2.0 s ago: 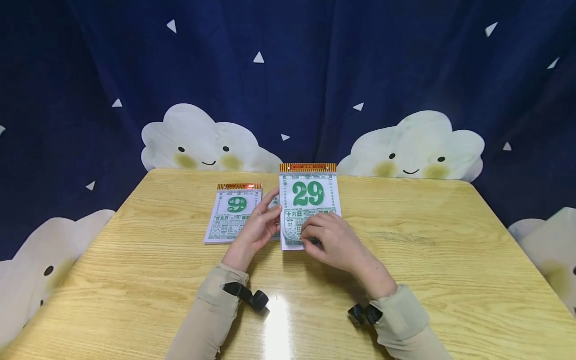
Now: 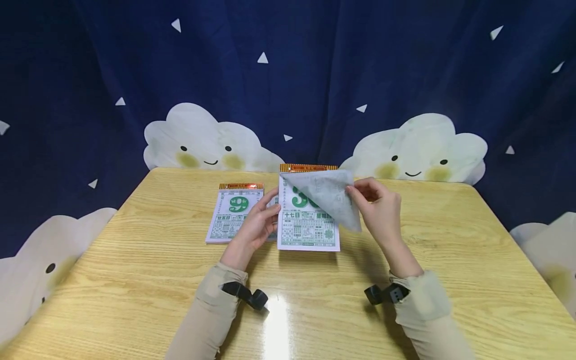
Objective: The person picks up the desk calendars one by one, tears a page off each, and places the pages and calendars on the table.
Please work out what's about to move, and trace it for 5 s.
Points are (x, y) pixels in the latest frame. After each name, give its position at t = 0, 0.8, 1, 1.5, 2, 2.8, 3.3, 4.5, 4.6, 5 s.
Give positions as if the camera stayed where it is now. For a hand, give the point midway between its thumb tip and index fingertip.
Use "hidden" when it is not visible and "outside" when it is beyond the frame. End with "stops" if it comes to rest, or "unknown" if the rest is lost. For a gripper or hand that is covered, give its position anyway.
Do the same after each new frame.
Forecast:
tear-off calendar with red and gold binding (29, then 30): (309, 208) (309, 208) (307, 204) (308, 207) (309, 208) (308, 202) (309, 205) (297, 196) stops
thin calendar page with green 29: (326, 193) (334, 185) (334, 184) (339, 183) (340, 185) (336, 189) (340, 185) (345, 164) stops
left hand: (283, 196) (283, 197) (282, 196) (283, 195) (284, 196) (281, 192) (283, 193) (272, 187) stops
right hand: (351, 187) (360, 173) (363, 173) (364, 169) (363, 168) (365, 171) (366, 166) (383, 167) (382, 166) (387, 164)

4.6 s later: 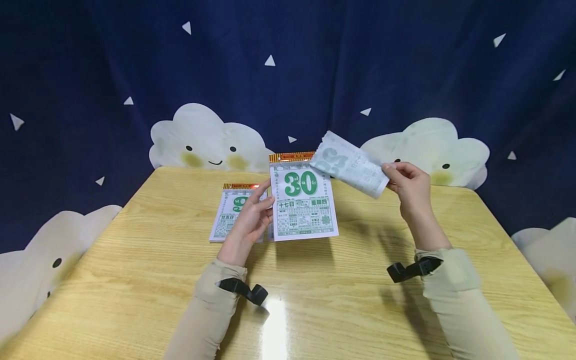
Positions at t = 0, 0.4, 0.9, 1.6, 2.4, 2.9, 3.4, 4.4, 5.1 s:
tear-off calendar with red and gold binding (29, then 30): (302, 196) (303, 198) (298, 196) (300, 200) (322, 211) (329, 211) (335, 211) stops
thin calendar page with green 29: (349, 165) (353, 167) (368, 164) (392, 169) (397, 182) (402, 185) (403, 188) (394, 203) (385, 213)
left hand: (276, 187) (277, 188) (273, 188) (276, 192) (301, 200) (310, 199) (316, 198) (316, 200) (319, 206)
right hand: (386, 167) (390, 166) (412, 164) (435, 169) (436, 182) (441, 184) (443, 185) (404, 211) (383, 232)

